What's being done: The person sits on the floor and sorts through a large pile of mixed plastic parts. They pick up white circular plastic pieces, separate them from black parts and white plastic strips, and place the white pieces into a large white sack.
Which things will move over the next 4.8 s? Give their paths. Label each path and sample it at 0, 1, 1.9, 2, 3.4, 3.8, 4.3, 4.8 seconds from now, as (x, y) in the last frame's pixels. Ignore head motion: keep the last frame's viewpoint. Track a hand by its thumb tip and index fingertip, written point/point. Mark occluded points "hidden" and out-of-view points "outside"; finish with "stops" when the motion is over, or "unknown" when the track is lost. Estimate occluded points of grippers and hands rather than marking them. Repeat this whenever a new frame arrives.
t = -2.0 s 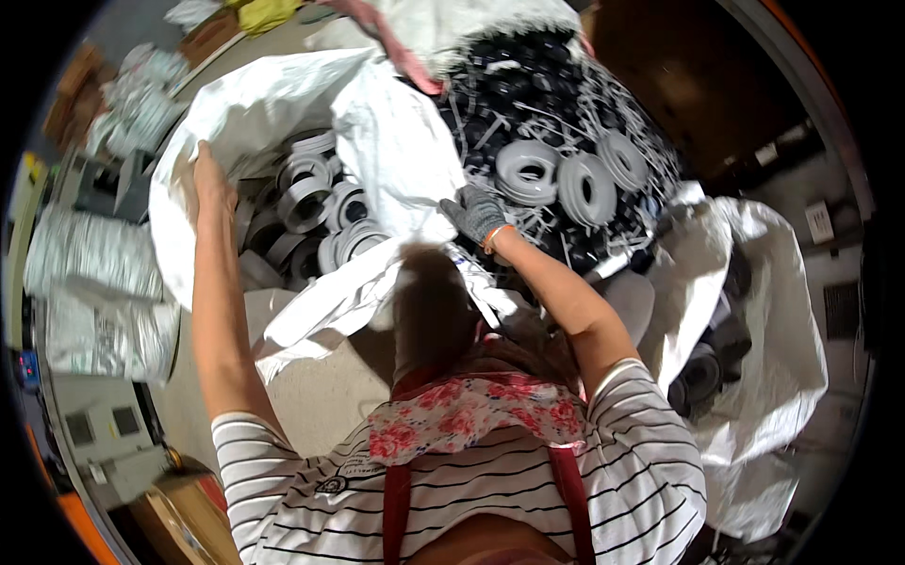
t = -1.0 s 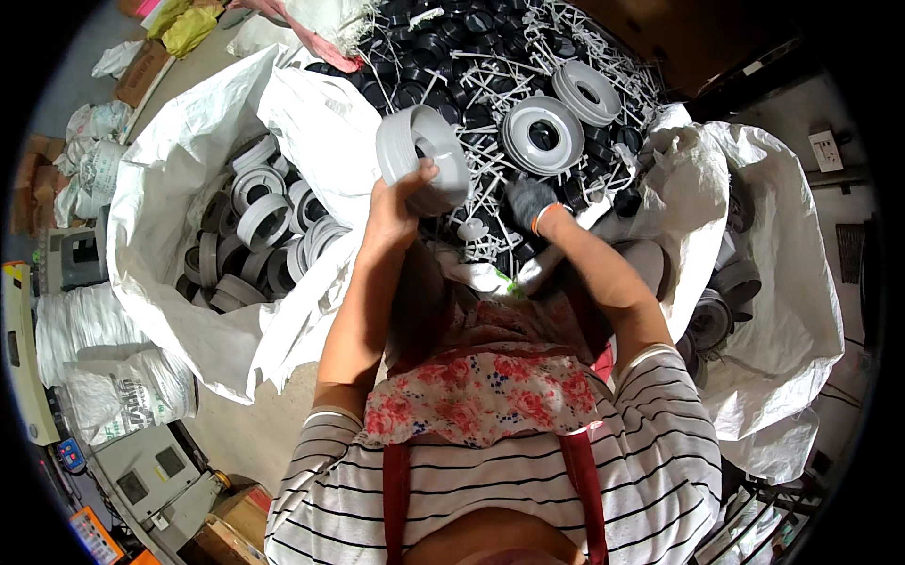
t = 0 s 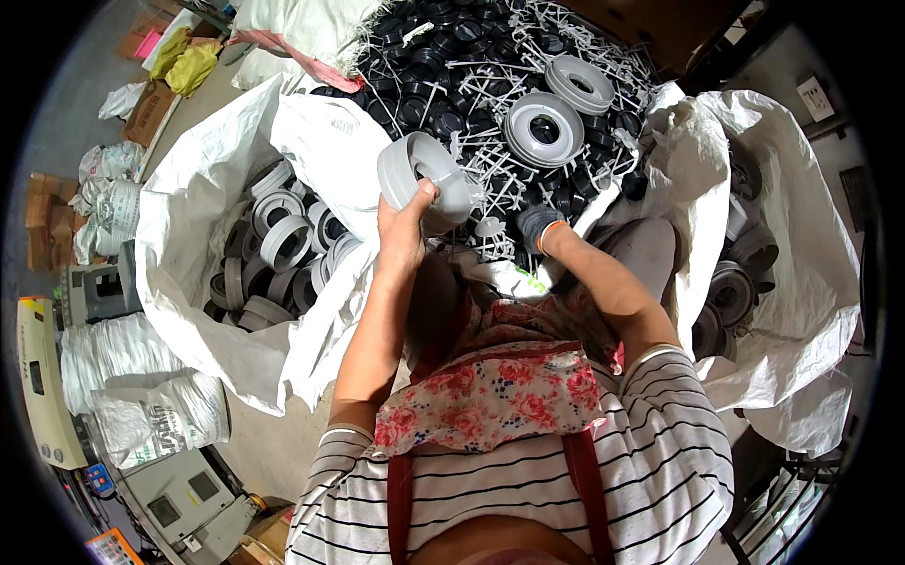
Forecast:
light grey plastic ring: (424, 181) (452, 192) (309, 168) (266, 174) (310, 260) stops
light grey plastic ring: (543, 129) (543, 129) (543, 129) (550, 126) (448, 173) (448, 173) (467, 176) (462, 163)
black plastic screw cap: hidden hidden hidden hidden (532, 142) (487, 153) (479, 177) (484, 168)
left hand: (429, 184)/(421, 171) (456, 215)/(457, 194) (372, 197)/(321, 180) (343, 175)/(280, 161) (450, 174)/(448, 169) (452, 173)/(454, 173) (454, 184)/(472, 188) (472, 199)/(471, 191)
right hand: (524, 234)/(520, 216) (463, 214)/(469, 172) (486, 185)/(496, 150) (520, 160)/(532, 135) (528, 165)/(540, 140) (481, 167)/(489, 131) (484, 193)/(463, 162) (470, 159)/(482, 182)

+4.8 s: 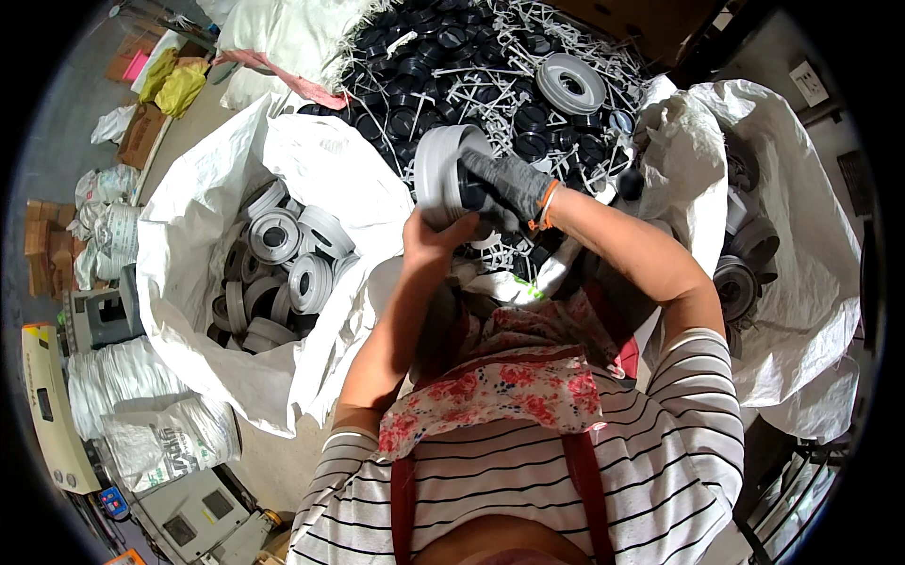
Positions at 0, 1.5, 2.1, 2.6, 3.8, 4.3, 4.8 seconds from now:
light grey plastic ring: (452, 177) (283, 196) stops
light grey plastic ring: (570, 83) (432, 184) (448, 183) (477, 218) (452, 195) (269, 201) (287, 269)
black plastic screw cap: hidden (525, 124) (459, 179) (484, 220) (467, 198) (405, 220) (342, 246)
left hand: (464, 216)/(462, 208) (431, 176)/(432, 167) (438, 194)/(453, 189) (460, 224)/(474, 223) (466, 237)/(455, 216) (297, 209)/(246, 211) (439, 209)/(419, 180)
right hand: (459, 176)/(473, 197) (515, 125)/(519, 98) (462, 192)/(474, 151) (502, 238)/(466, 213) (474, 233)/(474, 181) (615, 172)/(617, 166) (618, 161)/(619, 160)

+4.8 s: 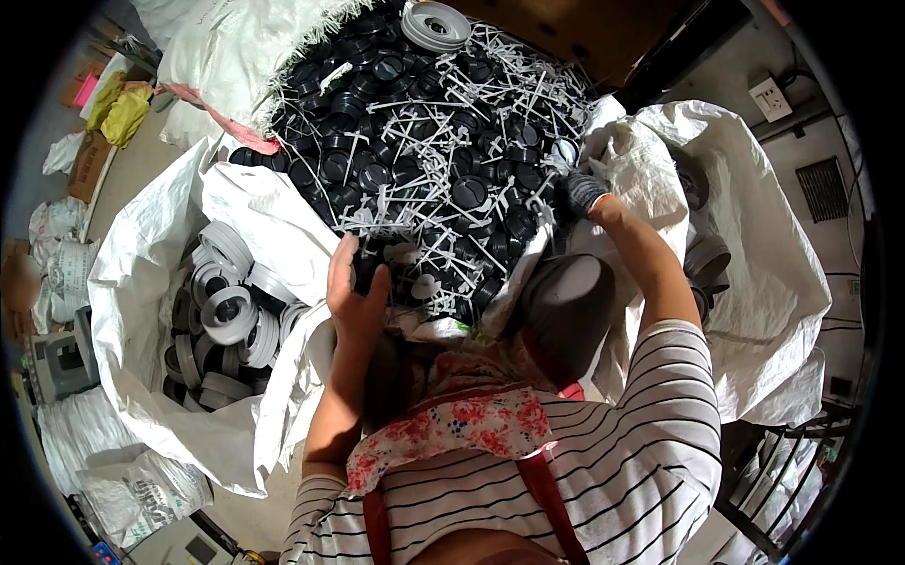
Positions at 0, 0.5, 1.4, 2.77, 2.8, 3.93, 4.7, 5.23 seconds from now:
black plastic screw cap: (283, 295) (229, 324) stops
bunch of white plastic strips: hidden hidden (522, 66) (500, 46) (499, 39) (673, 37) hidden hidden
left hand: (376, 270)/(353, 241) (387, 275)/(369, 246) (383, 281)/(365, 257) (395, 261)/(377, 238) (395, 261)/(377, 238) (391, 255)/(379, 242) (390, 260)/(377, 247) (393, 273)/(382, 256)
right hand: (560, 190)/(561, 187) (539, 130)/(562, 127) (516, 88)/(538, 50) (492, 62)/(490, 44) (491, 56)/(489, 39) (685, 69)/(680, 51) (567, 102)/(568, 63) (526, 100)/(520, 71)

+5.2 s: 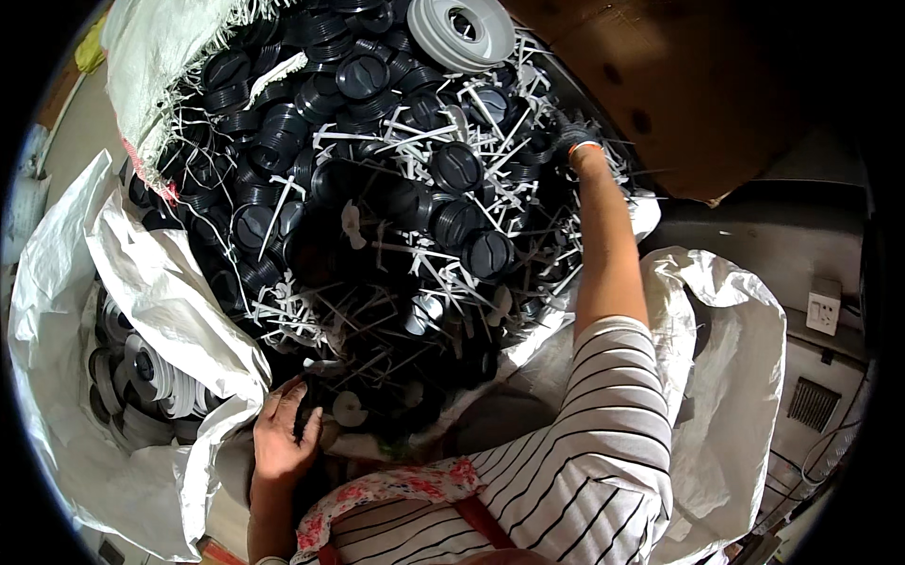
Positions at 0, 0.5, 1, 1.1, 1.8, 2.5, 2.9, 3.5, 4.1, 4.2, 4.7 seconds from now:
bunch of white plastic strips: hidden (566, 127) (598, 96) (655, 132) hidden hidden hidden hidden hidden hidden hidden
bunch of white plastic strips: hidden hidden hidden hidden hidden (583, 141) (655, 125) (671, 429) hidden hidden hidden
bunch of white plastic strips: hidden hidden hidden hidden hidden hidden hidden hidden (425, 124) (421, 125) (394, 119)
left hand: (313, 412)/(301, 387) (319, 427)/(313, 396) (320, 430)/(307, 402) (320, 430)/(308, 403) (319, 429)/(306, 403) (330, 429)/(316, 401) (330, 421)/(317, 395) (327, 437)/(313, 413) (332, 426)/(320, 397) (327, 426)/(315, 398) (326, 429)/(313, 400)
right hand: (550, 152)/(556, 110) (562, 132)/(569, 132) (584, 106)/(598, 100) (640, 141)/(647, 138) (650, 241)/(662, 196) (573, 140)/(575, 134) (654, 112)/(651, 103) (742, 397)/(771, 367) (463, 119)/(485, 113) (438, 138)/(463, 120) (382, 139)/(438, 89)

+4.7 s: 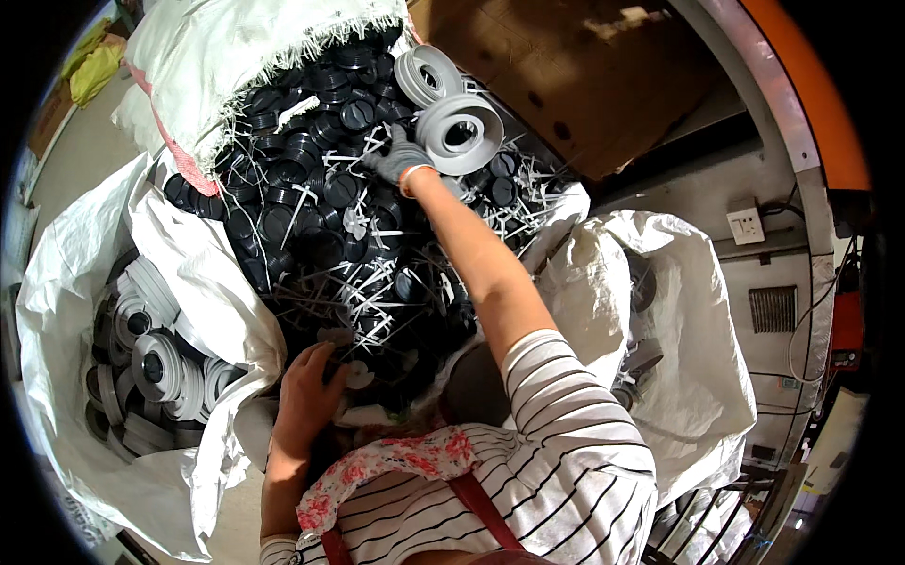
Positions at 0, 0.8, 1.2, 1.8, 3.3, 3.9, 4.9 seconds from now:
light grey plastic ring: (460, 134) (450, 184) stops
bunch of white plastic strips: (376, 145) (358, 167) (366, 171) (474, 157) hidden hidden hidden
bunch of white plastic strips: hidden hidden hidden (328, 325) (314, 297) (434, 273) hidden
left hand: (344, 368)/(332, 345) (345, 377)/(334, 353) (348, 380)/(335, 355) (346, 370)/(334, 349) (248, 358)/(241, 339) (253, 350)/(249, 327) (258, 357)/(259, 342)
right hand: (368, 160)/(403, 124) (365, 188)/(369, 159) (367, 181)/(371, 170) (462, 115)/(456, 109) (346, 311)/(325, 293) (434, 265)/(432, 220) (419, 282)/(416, 246)

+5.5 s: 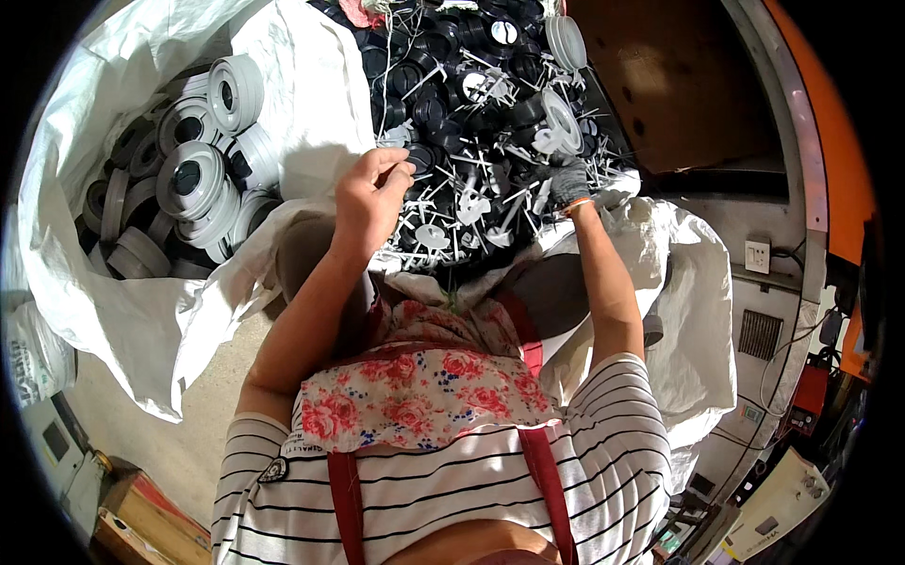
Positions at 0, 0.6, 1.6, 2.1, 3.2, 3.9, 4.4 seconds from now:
bunch of white plastic strips: (547, 153) (457, 189) (494, 173) (458, 166) hidden hidden hidden
bunch of white plastic strips: hidden hidden hidden (487, 96) (487, 96) (494, 73) (486, 83)
right hand: (535, 166)/(538, 157) (448, 212)/(462, 159) (483, 205)/(494, 184) (464, 194)/(468, 156) (709, 301)/(713, 292) (483, 120)/(504, 73) (480, 116)/(494, 91)

